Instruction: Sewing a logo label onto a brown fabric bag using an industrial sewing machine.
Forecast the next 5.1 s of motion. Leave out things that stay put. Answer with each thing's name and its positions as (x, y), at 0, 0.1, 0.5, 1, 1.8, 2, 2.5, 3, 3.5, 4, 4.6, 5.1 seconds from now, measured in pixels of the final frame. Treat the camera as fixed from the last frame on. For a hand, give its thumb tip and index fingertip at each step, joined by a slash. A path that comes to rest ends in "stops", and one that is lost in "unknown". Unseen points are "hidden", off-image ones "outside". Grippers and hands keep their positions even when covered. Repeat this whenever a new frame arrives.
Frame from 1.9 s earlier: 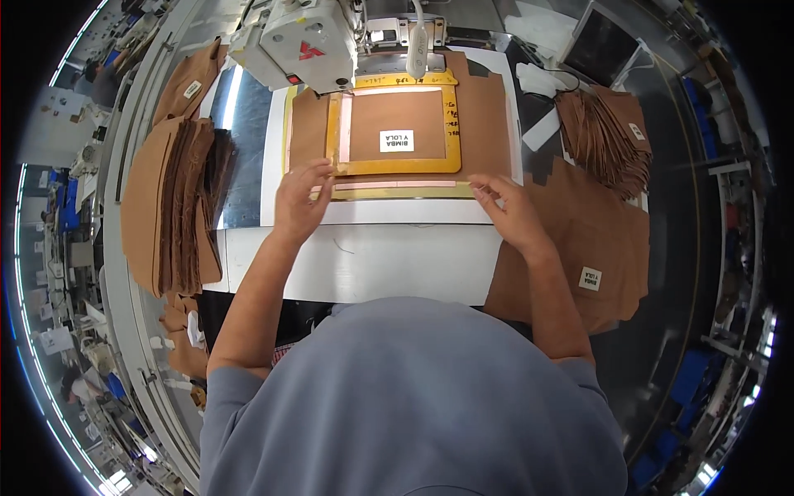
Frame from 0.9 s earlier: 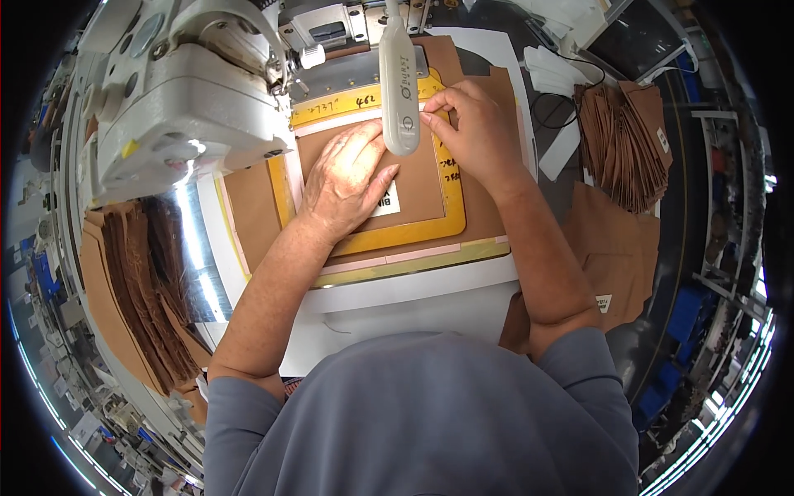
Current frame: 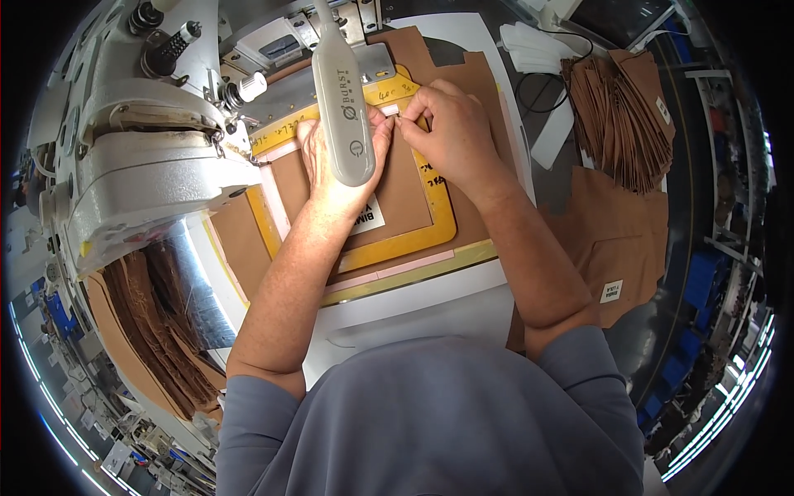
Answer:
brown fabric panel with logo pocket: (372, 188) (373, 189) (373, 191) (374, 192) (371, 192) (371, 192) (374, 191) (371, 192) (359, 190) (364, 188) (363, 187) (353, 185)
left hand: (387, 125)/(379, 123) (389, 126)/(380, 126) (385, 123)/(382, 119) (383, 128)/(375, 125) (391, 155)/(390, 126) (398, 168)/(395, 127) (390, 181)/(393, 138) (393, 188)/(377, 136) (367, 192)/(332, 146) (367, 188)/(337, 139) (363, 186)/(343, 137) (342, 197)/(309, 154)
right hand: (403, 123)/(411, 122) (403, 124)/(413, 121) (402, 127)/(400, 116) (401, 116)/(405, 119) (413, 140)/(404, 119) (411, 155)/(403, 127) (408, 154)/(399, 122) (399, 158)/(386, 124) (381, 159)/(372, 137) (374, 166)/(371, 141) (373, 160)/(355, 132) (355, 173)/(343, 137)

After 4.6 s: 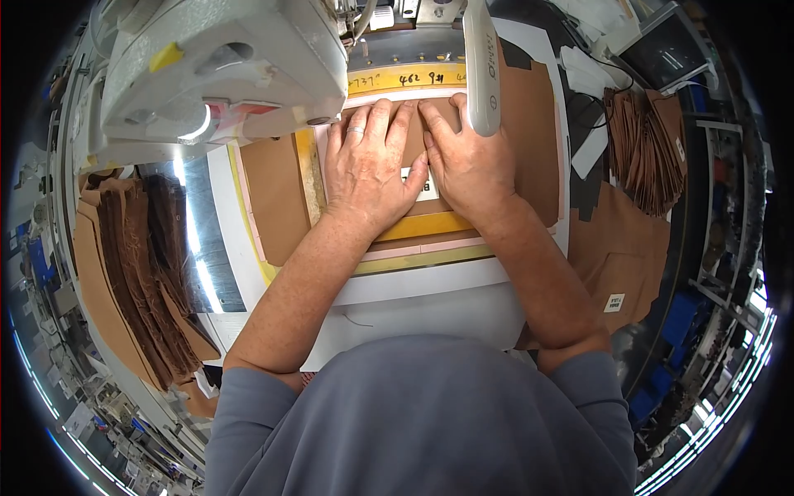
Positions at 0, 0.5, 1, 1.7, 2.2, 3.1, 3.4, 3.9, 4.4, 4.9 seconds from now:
brown fabric panel with logo pocket: (413, 161) (402, 159) (399, 153) (398, 160) (396, 159) (370, 163) (359, 164) (342, 167) (325, 170) (308, 173)
left hand: (417, 159)/(409, 108) (392, 166)/(370, 116) (384, 159)/(354, 118) (379, 169)/(348, 129) (381, 167)/(358, 125) (343, 168)/(323, 124) (333, 166)/(313, 121) (319, 165)/(300, 120) (298, 165)/(282, 127) (281, 166)/(265, 132)
right hand: (433, 136)/(424, 105) (410, 146)/(407, 108) (396, 148)/(401, 104) (398, 151)/(400, 104) (396, 156)/(401, 108) (371, 151)/(370, 106) (366, 155)/(370, 107) (369, 158)/(372, 111) (362, 161)/(371, 115) (348, 165)/(351, 117)

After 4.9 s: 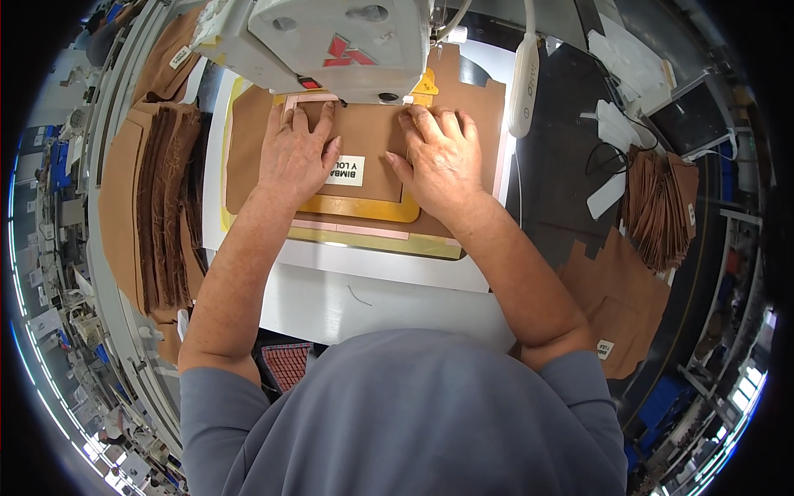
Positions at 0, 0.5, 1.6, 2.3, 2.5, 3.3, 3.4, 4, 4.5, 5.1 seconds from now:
brown fabric panel with logo pocket: (355, 151) (336, 149) (282, 152) (298, 152) (303, 153) (311, 157) (314, 155) (321, 154) (327, 145) (335, 124)
left hand: (333, 139)/(327, 106) (323, 138)/(315, 105) (384, 153)/(394, 116) (383, 150)/(392, 119) (383, 149)/(392, 119) (381, 149)/(393, 117) (381, 150)/(393, 118) (382, 152)/(394, 118) (385, 142)/(394, 117) (385, 136)/(394, 120)
right hand: (392, 154)/(406, 113) (380, 153)/(393, 114) (399, 210)/(393, 186) (390, 222)/(389, 200) (391, 223)/(389, 202) (388, 228)/(388, 202) (388, 228)/(389, 202) (391, 221)/(393, 203) (393, 212)/(395, 194) (393, 191)/(395, 170)

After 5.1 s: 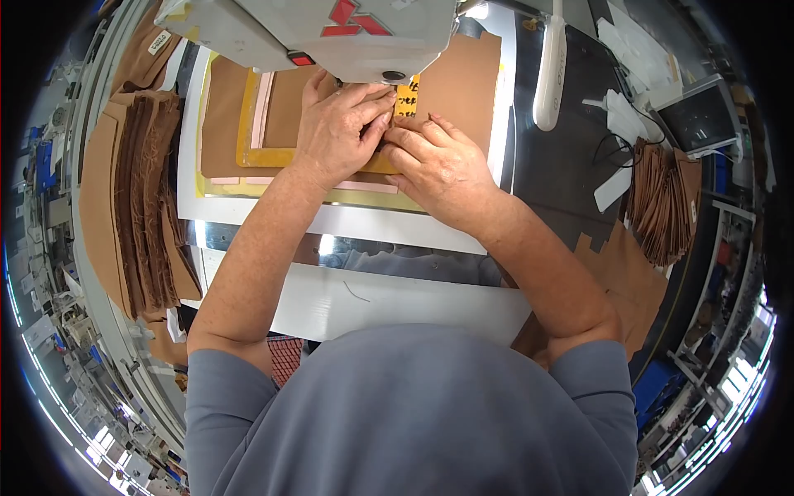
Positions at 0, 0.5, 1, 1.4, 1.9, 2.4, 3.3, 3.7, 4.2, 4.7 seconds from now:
brown fabric panel with logo pocket: (340, 107) (342, 88) (334, 76) (329, 70) (336, 77) (326, 84) (388, 102) (388, 102) (470, 58) (496, 68)
left hand: (383, 118)/(394, 101) (373, 135)/(384, 109) (375, 131)/(386, 109) (381, 119)/(386, 95) (379, 113)/(373, 87) (322, 211)/(310, 172) (300, 209)/(292, 190) (314, 139)/(296, 112) (344, 102)/(317, 70) (334, 90)/(323, 95)
right hand: (393, 179)/(395, 155) (398, 157)/(395, 132) (415, 136)/(406, 110) (422, 120)/(411, 93) (426, 113)/(416, 85) (421, 115)/(415, 84) (507, 167)/(524, 134) (551, 150)/(575, 131) (547, 132)/(577, 123) (553, 114)/(552, 111)

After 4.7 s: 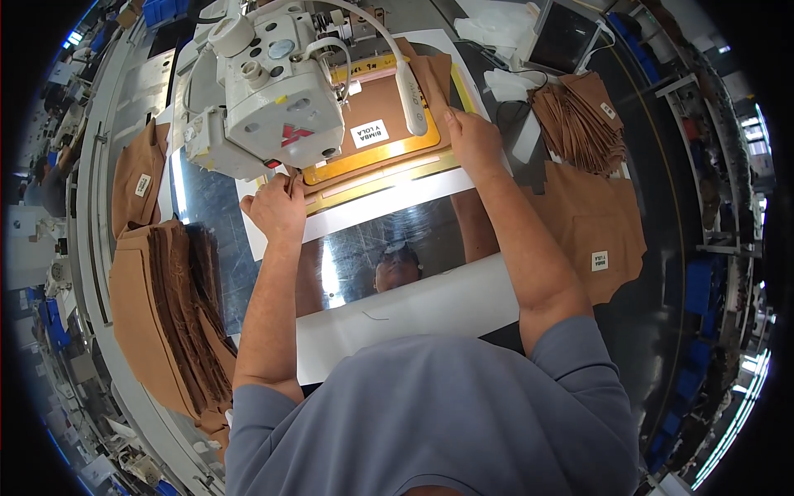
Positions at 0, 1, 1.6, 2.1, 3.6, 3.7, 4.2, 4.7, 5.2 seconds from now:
brown fabric panel with logo pocket: (365, 124) (392, 244) (396, 243) (407, 237) (381, 233) (381, 233) (381, 235) (379, 234) (389, 240)
left hand: (295, 181)/(288, 188) (305, 298)/(280, 292) (314, 298)/(295, 298) (412, 257)/(410, 224) (362, 263)/(338, 236) (361, 262)/(340, 234) (342, 264)/(318, 239) (311, 272)/(264, 259) (311, 285)/(292, 284)
right hand: (450, 118)/(451, 116) (485, 232)/(498, 221) (487, 225)/(490, 222) (487, 225)/(485, 214) (442, 210)/(452, 211) (459, 199)/(467, 201) (536, 295)/(544, 293) (515, 303)/(529, 299) (452, 215)/(466, 212)

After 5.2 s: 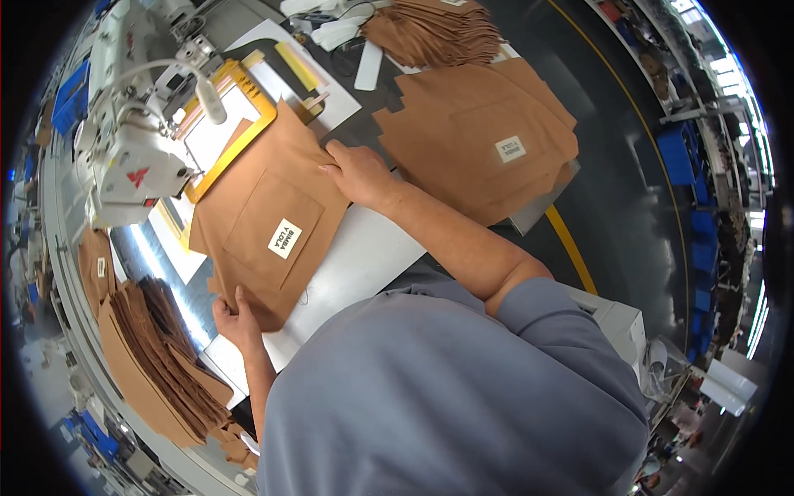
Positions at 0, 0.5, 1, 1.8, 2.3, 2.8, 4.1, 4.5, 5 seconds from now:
brown fabric panel with logo pocket: (270, 217) (489, 130) (487, 147) (483, 135) stops
small white label: hidden hidden hidden hidden hidden hidden hidden (315, 167) (306, 200)
left hand: (242, 286)/(228, 291) (388, 193)/(369, 171) (309, 224)/(298, 216) (130, 345)/(132, 355) (129, 343)/(131, 349) (125, 366)/(128, 363) (261, 256)/(259, 249) (317, 185)/(303, 175) (302, 221)/(296, 204)
right hand: (323, 169)/(338, 161) (573, 116)/(581, 111) (461, 142)/(462, 120) (305, 211)/(290, 196) (306, 207)/(290, 192) (301, 210)/(285, 197) (389, 65)/(395, 67) (319, 162)/(326, 158) (291, 218)/(290, 209)

